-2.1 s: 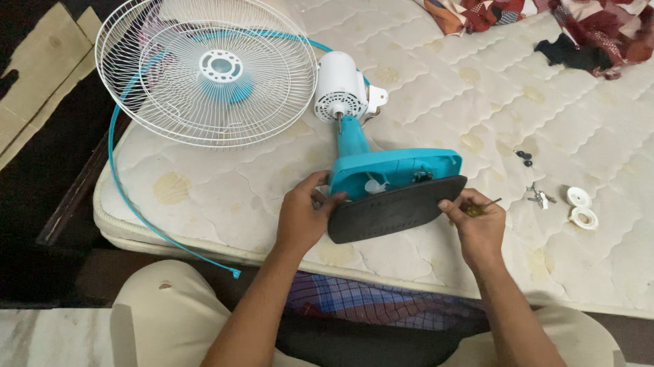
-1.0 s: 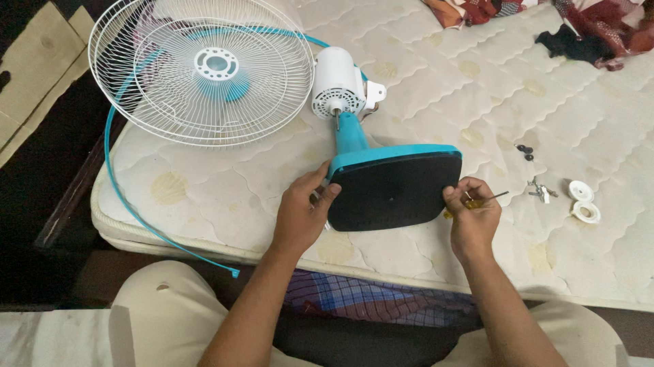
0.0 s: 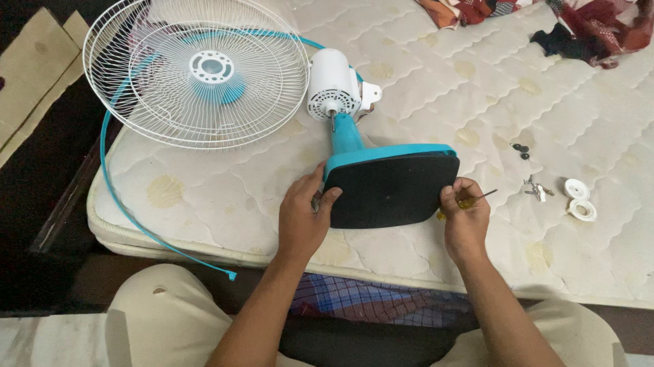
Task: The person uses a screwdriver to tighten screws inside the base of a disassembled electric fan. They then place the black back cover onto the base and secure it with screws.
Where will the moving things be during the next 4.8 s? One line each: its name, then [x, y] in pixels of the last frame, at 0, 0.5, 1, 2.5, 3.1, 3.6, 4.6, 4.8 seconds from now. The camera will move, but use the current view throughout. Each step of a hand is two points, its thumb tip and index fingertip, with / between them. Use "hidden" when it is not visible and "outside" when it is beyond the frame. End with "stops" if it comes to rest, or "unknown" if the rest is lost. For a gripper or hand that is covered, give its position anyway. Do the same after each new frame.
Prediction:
black base cover: [389, 192] [389, 191] [386, 191] [361, 192] [383, 170] [391, 169] [363, 186] [365, 187]
yellow-handled screwdriver: [468, 202] [471, 202] [465, 191] [437, 210] [395, 232] [387, 233] [422, 197] [422, 192]
left hand: [342, 191]/[324, 162] [338, 191]/[324, 164] [330, 193]/[317, 167] [301, 190]/[297, 171] [343, 192]/[326, 180] [351, 192]/[331, 183] [344, 171]/[323, 155] [347, 172]/[327, 157]
right hand: [443, 188]/[450, 190] [442, 184]/[453, 184] [444, 176]/[438, 165] [409, 205]/[410, 194] [378, 217]/[385, 220] [375, 215]/[377, 215] [407, 188]/[402, 172] [403, 182]/[399, 170]

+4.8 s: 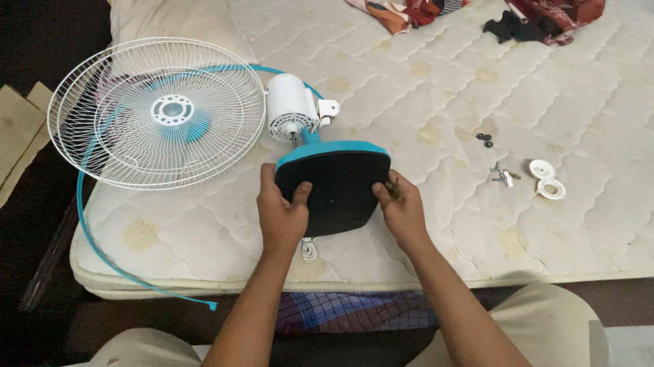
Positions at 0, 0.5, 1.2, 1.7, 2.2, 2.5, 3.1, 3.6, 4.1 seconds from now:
blue fan body with white motor: [311, 139] [311, 118] [312, 115] [309, 118] [311, 116] [308, 113] stops
yellow-handled screwdriver: [392, 190] [399, 184] [510, 149] [486, 152] [452, 167] [426, 191] [415, 183] [405, 179] [400, 179]
small black rubber foot: [488, 144] [488, 144] [488, 144] [482, 143] [442, 158] [409, 178] [402, 166] [394, 160] [395, 161]
left hand: [311, 182]/[288, 171] [368, 165]/[367, 130] [359, 173]/[357, 146] [361, 175]/[359, 149] [363, 176]/[359, 148] [364, 170]/[359, 142] [361, 171]/[359, 143] stops
right hand: [371, 183]/[368, 172] [376, 178]/[372, 169] [506, 155]/[506, 147] [481, 156]/[489, 152] [435, 166]/[437, 161] [400, 176]/[396, 178] [384, 174]/[385, 167] [381, 168]/[386, 162] [382, 167]/[387, 161]

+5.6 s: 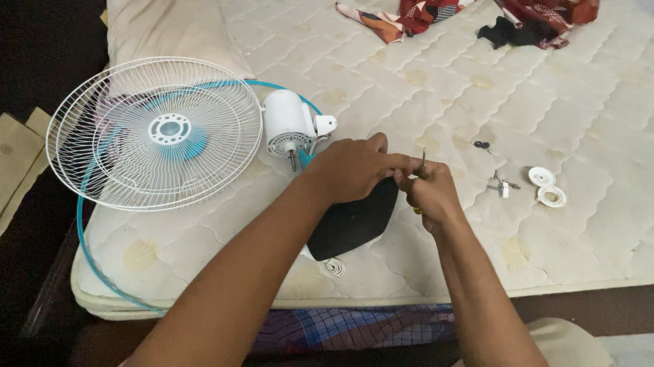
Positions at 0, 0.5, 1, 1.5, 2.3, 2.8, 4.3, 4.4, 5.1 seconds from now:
blue fan body with white motor: [305, 155] [304, 158] [305, 144] [305, 143] [303, 141] [304, 143] [305, 157] stops
yellow-handled screwdriver: [420, 179] [419, 188] [412, 202] [413, 199] [415, 199] [417, 195] [406, 194] [415, 206] [415, 204]
small black rubber foot: [395, 172] [391, 168] [385, 162] [384, 162] [386, 160] [387, 162] [389, 172] stops
left hand: [391, 173]/[412, 166] [386, 173]/[396, 169] [378, 169]/[388, 161] [377, 169]/[386, 158] [378, 164]/[386, 156] [380, 166]/[388, 157] [383, 177]/[391, 167] stops
right hand: [397, 176]/[387, 171] [393, 172]/[397, 162] [414, 215]/[422, 193] [404, 199]/[408, 186] [402, 195]/[407, 181] [406, 191]/[411, 182] [405, 191]/[408, 198] [400, 193]/[411, 188] [401, 199]/[416, 190]

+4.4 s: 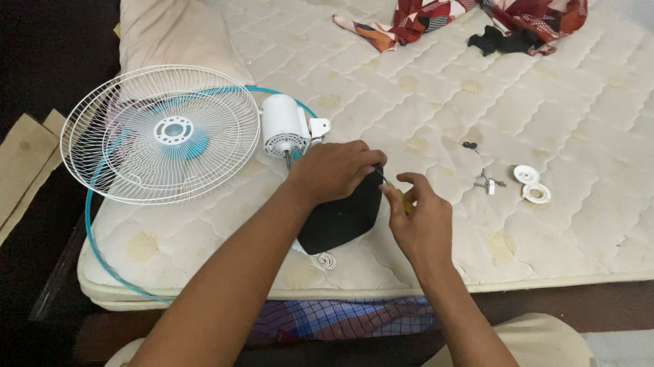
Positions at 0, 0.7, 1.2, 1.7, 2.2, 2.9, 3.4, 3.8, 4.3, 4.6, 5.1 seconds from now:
yellow-handled screwdriver: [402, 199] [401, 196] [401, 195] [406, 194] [405, 191] [399, 196] [404, 195] [400, 190] [400, 190] [405, 193] [394, 186]

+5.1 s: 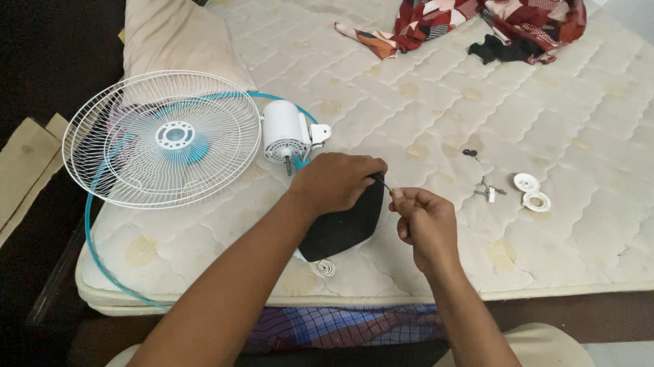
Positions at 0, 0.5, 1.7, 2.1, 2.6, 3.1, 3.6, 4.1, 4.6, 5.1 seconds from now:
blue fan body with white motor: [299, 161] [298, 164] [301, 162] [309, 158] [306, 163] [302, 166] [317, 171] stops
yellow-handled screwdriver: [394, 194] [393, 192] [492, 168] [483, 156] [475, 152] [477, 161] [449, 228] [418, 276] stops
small black rubber foot: [378, 177] [378, 178] hidden hidden hidden hidden hidden [393, 175] stops
small black rubber foot: [473, 153] [473, 153] [473, 153] [473, 153] [463, 152] [457, 159] [414, 205] [382, 266] [361, 274] [342, 274]
small metal screw: [477, 159] [477, 159] [477, 159] hidden hidden hidden hidden hidden hidden [354, 285]
left hand: [371, 185]/[381, 172] [371, 184]/[379, 173] [380, 184]/[386, 175] [376, 184]/[385, 175] [375, 187]/[382, 179] [376, 185]/[381, 178] [387, 202]/[403, 189] [382, 285]/[385, 267] [370, 271]/[370, 266] [367, 271]/[374, 259]
right hand: [396, 194]/[392, 196] [394, 189]/[394, 196] [486, 172]/[492, 165] [478, 164]/[485, 167] [471, 162]/[476, 156] [462, 167]/[463, 164] [426, 219]/[422, 210] [395, 273]/[391, 263] [393, 266]/[386, 262] [385, 273]/[380, 264]

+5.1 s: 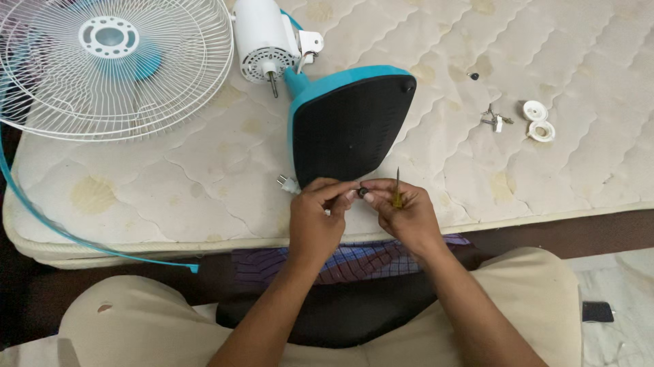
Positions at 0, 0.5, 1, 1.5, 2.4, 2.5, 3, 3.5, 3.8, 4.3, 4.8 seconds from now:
left hand: [350, 195]/[357, 182] [353, 197]/[353, 187] [357, 203]/[351, 184] [357, 202]/[355, 184] [359, 199]/[352, 193] [359, 201]/[353, 194] [365, 202]/[357, 194] [359, 200]/[358, 196] [358, 199]/[356, 196] [359, 201]/[350, 198] [358, 199]/[354, 193]
right hand: [367, 196]/[361, 188] [363, 199]/[360, 190] [363, 198]/[360, 192] [363, 194]/[356, 190] [362, 200]/[354, 198] [361, 201]/[353, 199] [364, 199]/[356, 197] [362, 200]/[357, 195] [362, 200]/[357, 195] [362, 202]/[353, 196] [367, 200]/[362, 193]

